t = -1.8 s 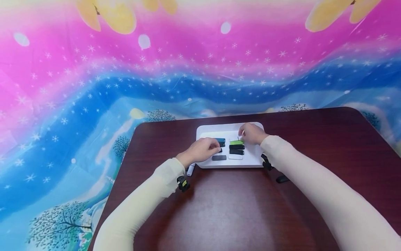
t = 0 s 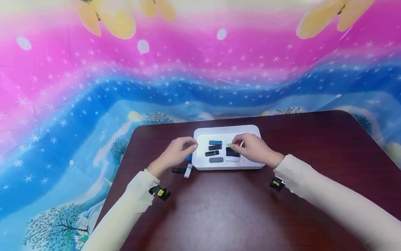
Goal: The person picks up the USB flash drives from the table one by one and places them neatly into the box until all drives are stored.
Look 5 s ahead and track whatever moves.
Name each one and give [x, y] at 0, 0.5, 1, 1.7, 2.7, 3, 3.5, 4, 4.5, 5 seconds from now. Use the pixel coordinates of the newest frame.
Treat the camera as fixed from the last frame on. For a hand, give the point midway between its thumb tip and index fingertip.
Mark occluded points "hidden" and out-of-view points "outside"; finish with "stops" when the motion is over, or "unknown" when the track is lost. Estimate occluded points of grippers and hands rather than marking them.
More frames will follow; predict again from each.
black USB flash drive: [179, 170] [179, 170] [179, 170] [177, 169] [178, 170] [177, 169] [176, 169] [176, 160] [178, 152] [189, 143]
left hand: [200, 146] [186, 153] [180, 162] [177, 170] [176, 171] [176, 171] [173, 170] [174, 161] [176, 153] [186, 144]
right hand: [234, 147] [228, 155] [219, 165] [207, 183] [201, 184] [201, 183] [200, 182] [199, 175] [203, 168] [210, 161]

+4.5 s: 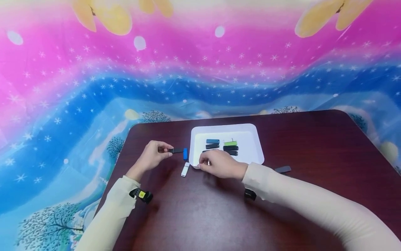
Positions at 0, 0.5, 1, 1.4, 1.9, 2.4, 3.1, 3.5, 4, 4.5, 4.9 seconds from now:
black USB flash drive: [175, 151] [186, 142] [198, 134] [205, 132] [213, 133] [217, 136] [214, 135] stops
left hand: [173, 152] [183, 143] [195, 136] [202, 133] [211, 133] [214, 135] [211, 136] [212, 135] [211, 129] [211, 131] [212, 136]
right hand: [200, 167] [208, 160] [217, 152] [223, 149] [228, 145] [230, 145] [229, 146] [228, 147] [228, 146] [229, 145] [232, 149]

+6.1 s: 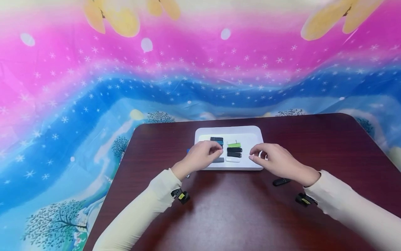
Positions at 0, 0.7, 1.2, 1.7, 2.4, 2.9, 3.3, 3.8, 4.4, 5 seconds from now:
gray USB flash drive: hidden [286, 172] [286, 172] [286, 172] [287, 171] [288, 172] [288, 172] [288, 172] [290, 171] [293, 164]
left hand: [225, 152] [236, 156] [245, 160] [255, 166] [265, 177] [269, 183] [270, 186] [270, 188] [272, 186] [272, 179]
right hand: [253, 158] [268, 154] [283, 155] [295, 157] [299, 167] [298, 171] [297, 172] [296, 173] [299, 172] [303, 166]

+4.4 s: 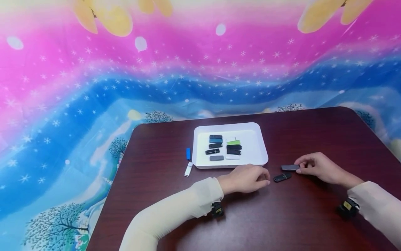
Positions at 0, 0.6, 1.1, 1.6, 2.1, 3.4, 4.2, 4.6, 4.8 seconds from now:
gray USB flash drive: [290, 167] [293, 161] [292, 156] [288, 152] [282, 149] [258, 146] [239, 158] [238, 162] [237, 162]
left hand: [272, 183] [271, 176] [270, 171] [265, 167] [258, 164] [239, 156] [231, 156] stops
right hand: [299, 168] [304, 163] [303, 158] [299, 154] [292, 151] [267, 149] [247, 159] [246, 162] [245, 162]

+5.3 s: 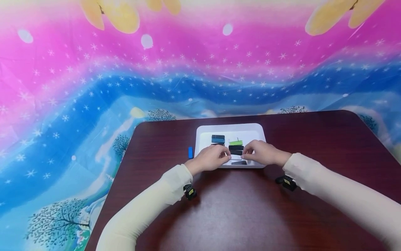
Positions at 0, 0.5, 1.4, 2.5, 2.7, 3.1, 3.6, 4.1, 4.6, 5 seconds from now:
left hand: [233, 158] [229, 154] [206, 147] [186, 151] [185, 152] [189, 154] [191, 156] [188, 156] stops
right hand: [245, 159] [246, 156] [242, 157] [226, 161] [222, 162] [218, 164] stops

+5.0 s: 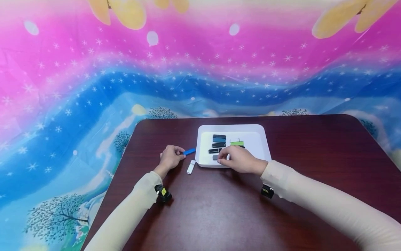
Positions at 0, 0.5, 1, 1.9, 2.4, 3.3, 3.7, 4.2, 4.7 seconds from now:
bright blue USB flash drive: [189, 151] [188, 150] [185, 145] [191, 134] [205, 131] [225, 129] [230, 130] [232, 131] [235, 136]
left hand: [187, 154] [186, 152] [182, 148] [189, 138] [201, 133] [222, 129] [227, 130] [230, 131] [233, 135]
right hand: [220, 162] [220, 161] [222, 158] [232, 151] [240, 148] [250, 147] stops

